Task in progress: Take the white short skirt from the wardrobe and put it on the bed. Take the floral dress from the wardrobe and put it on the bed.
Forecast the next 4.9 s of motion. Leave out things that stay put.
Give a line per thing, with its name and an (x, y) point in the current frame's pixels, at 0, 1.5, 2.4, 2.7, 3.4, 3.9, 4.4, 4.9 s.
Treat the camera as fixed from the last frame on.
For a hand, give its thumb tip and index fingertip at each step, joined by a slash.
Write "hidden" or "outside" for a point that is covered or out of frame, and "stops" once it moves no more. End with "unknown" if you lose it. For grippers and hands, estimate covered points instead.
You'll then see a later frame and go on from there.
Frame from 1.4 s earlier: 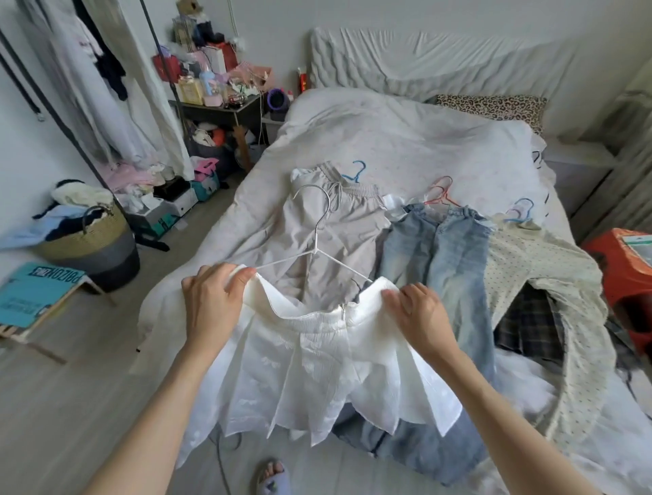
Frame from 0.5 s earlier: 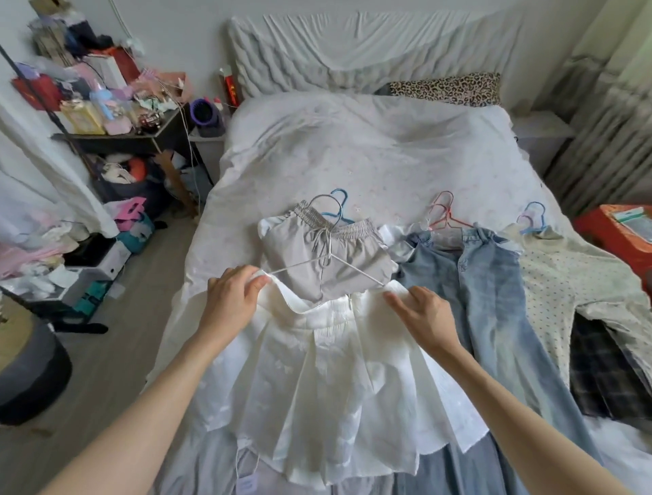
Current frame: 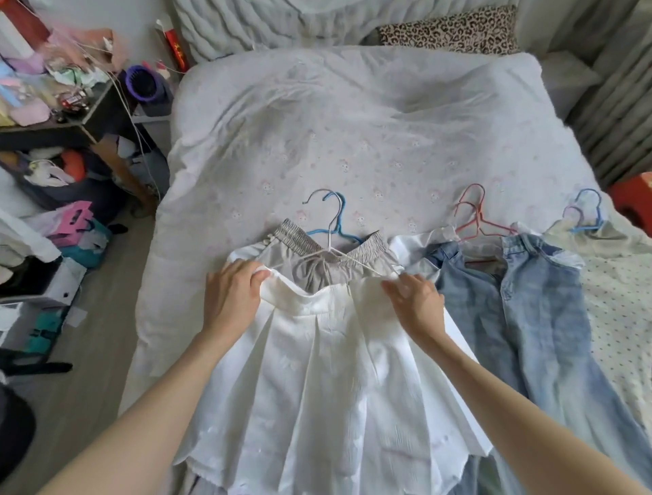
white pleated short skirt: (331, 388) (317, 411) stops
left hand: (264, 269)/(261, 277) outside unknown
right hand: (387, 281)/(397, 290) outside unknown

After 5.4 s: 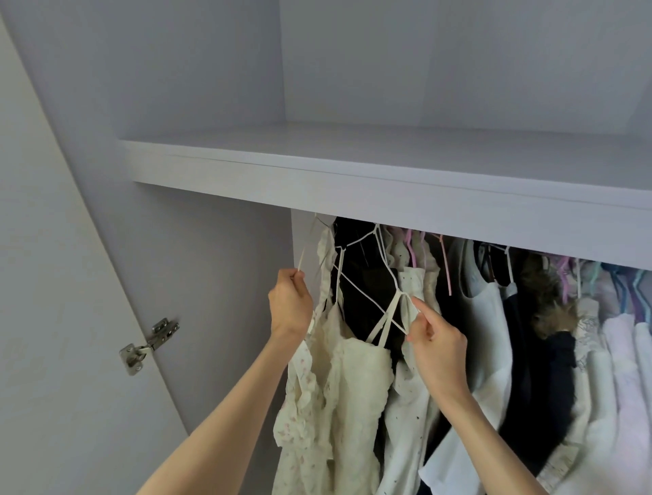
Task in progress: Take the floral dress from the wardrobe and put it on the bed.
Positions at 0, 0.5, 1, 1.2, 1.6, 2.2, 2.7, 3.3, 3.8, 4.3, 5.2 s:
floral dress with ruffled straps: (306, 424) (297, 448) (268, 486) outside outside outside outside hidden hidden hidden hidden
left hand: (293, 272)/(301, 276) (263, 307)/(272, 312) (223, 361)/(234, 367) (176, 411)/(185, 423) outside outside unknown
right hand: (421, 317)/(411, 291) (411, 321)/(403, 298) (352, 333)/(352, 316) (222, 343)/(234, 323) (97, 443)/(80, 467) outside unknown

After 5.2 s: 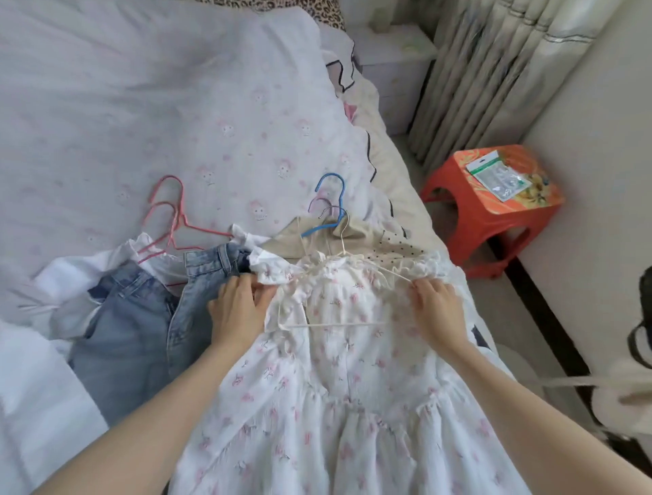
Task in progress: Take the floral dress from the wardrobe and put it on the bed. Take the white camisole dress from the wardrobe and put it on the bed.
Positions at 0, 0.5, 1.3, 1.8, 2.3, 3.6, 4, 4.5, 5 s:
floral dress with ruffled straps: (346, 398) (368, 490) stops
left hand: (269, 284)/(251, 286) (279, 433)/(277, 400) outside unknown
right hand: (415, 293)/(415, 290) (438, 415)/(444, 370) unknown

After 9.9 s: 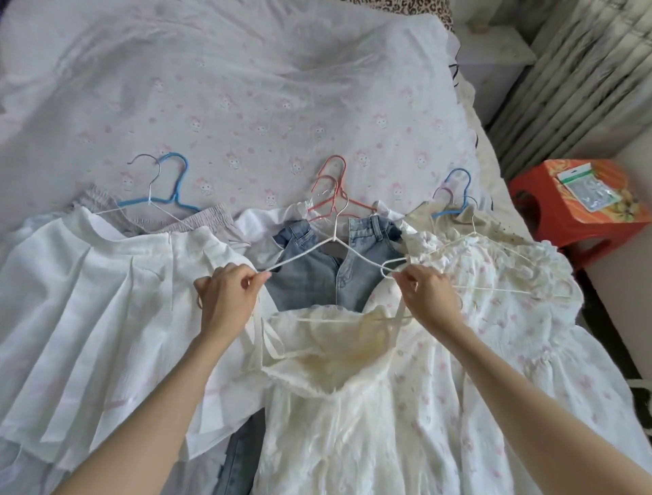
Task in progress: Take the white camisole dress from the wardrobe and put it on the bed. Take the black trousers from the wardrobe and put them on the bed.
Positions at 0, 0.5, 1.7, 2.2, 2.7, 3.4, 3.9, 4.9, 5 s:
white camisole dress: (331, 418) (322, 377) (329, 406) stops
left hand: (266, 272)/(254, 289) (283, 225)/(275, 230) (393, 399)/(405, 334) outside unknown
right hand: (397, 273)/(405, 287) (380, 226)/(386, 233) (560, 476)/(577, 401) unknown

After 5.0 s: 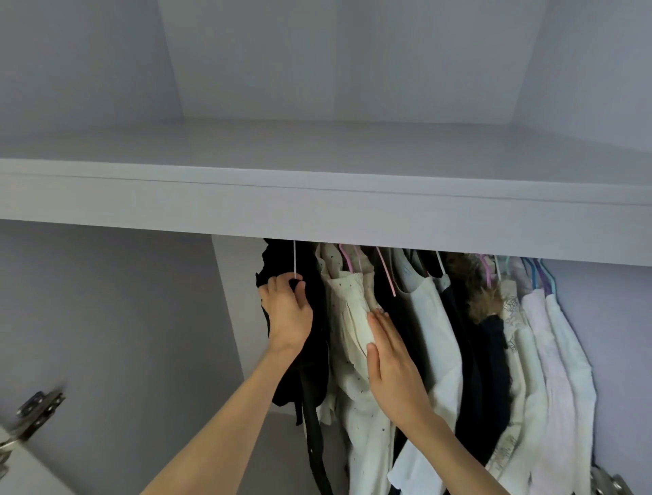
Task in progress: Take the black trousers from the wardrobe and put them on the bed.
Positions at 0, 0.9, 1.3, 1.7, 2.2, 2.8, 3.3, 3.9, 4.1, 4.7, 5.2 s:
black trousers: (306, 362) (290, 463) (304, 483) outside outside outside hidden hidden hidden hidden hidden
left hand: (294, 284)/(296, 276) (236, 439)/(242, 429) (119, 428)/(126, 392) outside outside unknown
right hand: (369, 342)/(367, 310) (218, 356)/(219, 358) (224, 372)/(216, 392) (194, 421)/(174, 453) outside unknown

